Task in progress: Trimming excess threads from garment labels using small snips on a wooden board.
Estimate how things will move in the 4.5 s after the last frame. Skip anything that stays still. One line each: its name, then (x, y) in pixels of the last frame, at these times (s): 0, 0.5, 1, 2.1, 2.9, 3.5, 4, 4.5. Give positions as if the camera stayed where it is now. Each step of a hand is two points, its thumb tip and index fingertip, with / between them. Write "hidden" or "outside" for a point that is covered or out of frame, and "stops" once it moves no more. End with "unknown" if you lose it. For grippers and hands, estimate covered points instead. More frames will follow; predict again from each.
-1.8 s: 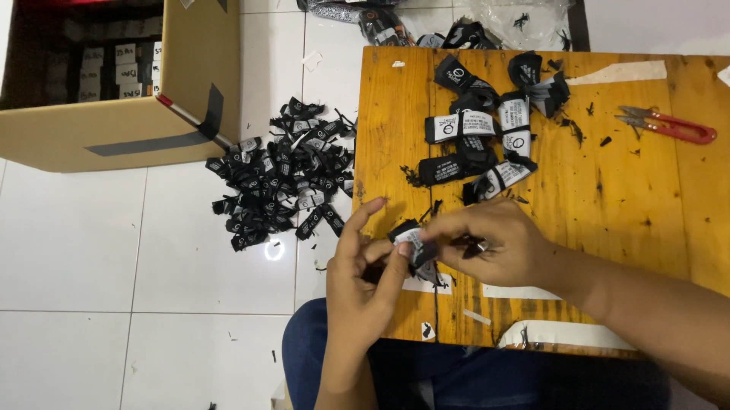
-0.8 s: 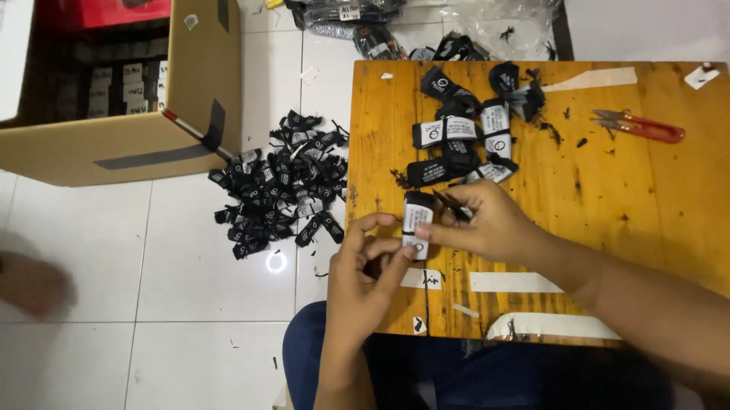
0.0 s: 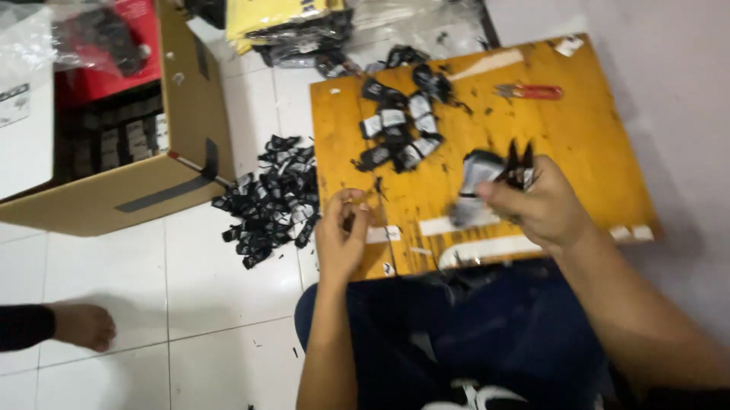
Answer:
black and white label bundle: (476, 188) (547, 260) (554, 299) (472, 293) hidden hidden hidden hidden
black thread snips: (520, 169) (589, 254) (602, 311) hidden hidden hidden hidden hidden
left hand: (361, 210)/(361, 197) (341, 258)/(316, 248) (351, 394)/(306, 364) (318, 389)/(289, 364) stops
right hand: (479, 189)/(492, 193) (557, 247)/(586, 285) (551, 309)/(560, 299) (506, 300)/(480, 294) (486, 284)/(470, 281) (486, 282)/(478, 280) (489, 287)/(461, 283) (512, 283)/(491, 274)

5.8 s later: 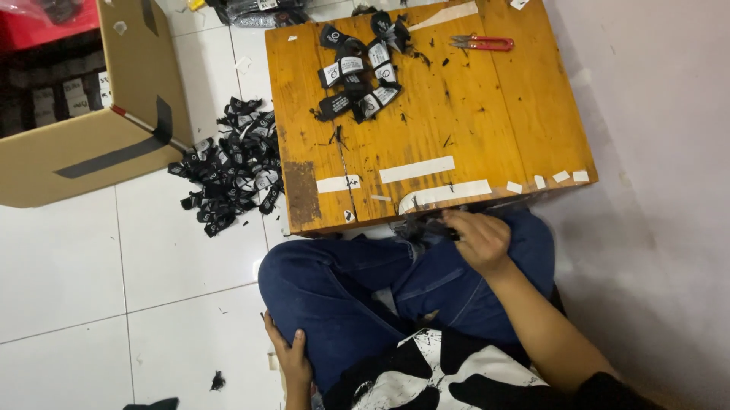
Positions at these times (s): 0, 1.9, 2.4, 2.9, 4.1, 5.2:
black and white label bundle: (375, 101) (375, 101) (375, 101) (375, 101) (360, 134) (375, 161)
black thread snips: hidden (446, 251) (444, 253) (448, 257) (501, 196) (401, 137)
left hand: (299, 330)/(267, 311) (560, 306)/(563, 297) (706, 357)/(702, 337) unknown
right hand: (460, 224)/(446, 217) (437, 247)/(445, 246) (434, 247)/(442, 246) (436, 250)/(444, 247) (476, 183)/(479, 174) (374, 156)/(379, 143)

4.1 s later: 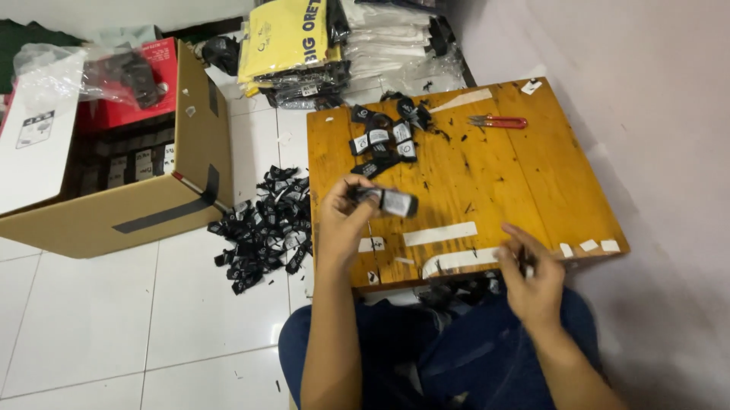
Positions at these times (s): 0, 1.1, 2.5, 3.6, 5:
black and white label bundle: (386, 202) (397, 221) (406, 214) (393, 213) (383, 217)
black thread snips: (525, 264) (423, 205) (436, 198) (431, 202) (431, 189)
left hand: (382, 201)/(373, 190) (375, 197)/(389, 207) (413, 212)/(410, 216) (400, 207)/(401, 213) (398, 206)/(401, 204)
right hand: (498, 250)/(500, 242) (397, 222)/(402, 210) (405, 202)/(411, 196) (407, 201)/(407, 203) (409, 199)/(407, 193)

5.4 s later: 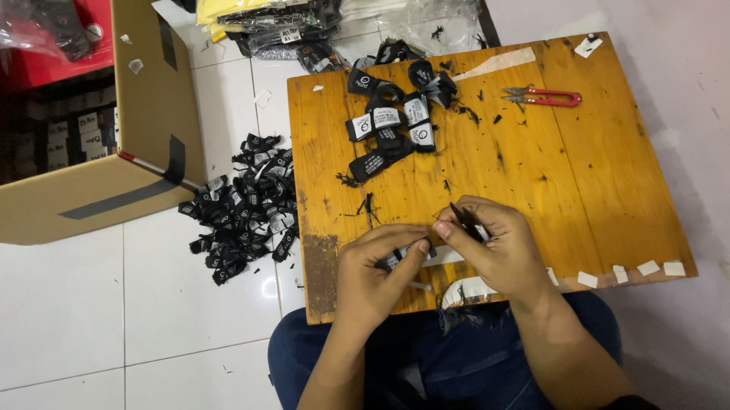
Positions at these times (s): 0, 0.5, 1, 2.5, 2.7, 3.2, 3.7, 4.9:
black and white label bundle: (403, 252) (389, 243) (385, 246) (387, 250) (388, 249) stops
black thread snips: (469, 223) (468, 226) (428, 248) stops
left hand: (429, 248)/(432, 239) (413, 238)/(406, 233) (407, 239)/(404, 237) (405, 243)/(402, 244) (406, 245)/(402, 248) (406, 244)/(404, 247) stops
right hand: (436, 224)/(432, 231) (480, 205)/(442, 224) (432, 235)/(427, 268) (429, 237)/(433, 276) stops

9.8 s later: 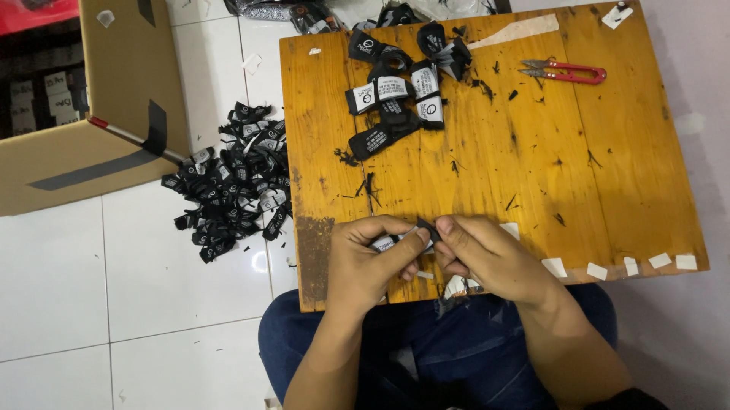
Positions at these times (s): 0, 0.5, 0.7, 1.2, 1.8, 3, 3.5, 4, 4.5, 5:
black and white label bundle: (403, 238) (404, 236) (404, 229) (414, 214) (434, 221) (428, 235) stops
black thread snips: (438, 232) (441, 229) (484, 211) (465, 251) (494, 222) (484, 223) (492, 214) (483, 211) (501, 189) (495, 204)
left hand: (428, 237)/(424, 233) (429, 236)/(427, 230) (428, 226)/(430, 221) (414, 216)/(410, 181) (433, 227)/(418, 213) (451, 241)/(446, 233) (448, 239)/(443, 235) (451, 240)/(445, 239) (449, 236)/(443, 238) (450, 235)/(456, 226)
right hand: (439, 215)/(451, 264) (450, 212)/(452, 257) (463, 214)/(454, 224) (423, 247)/(419, 244) (449, 213)/(456, 208) (441, 227)/(442, 215) (451, 210)/(443, 204) (451, 209)/(445, 219) (483, 188)/(466, 197) (451, 208)/(447, 201)

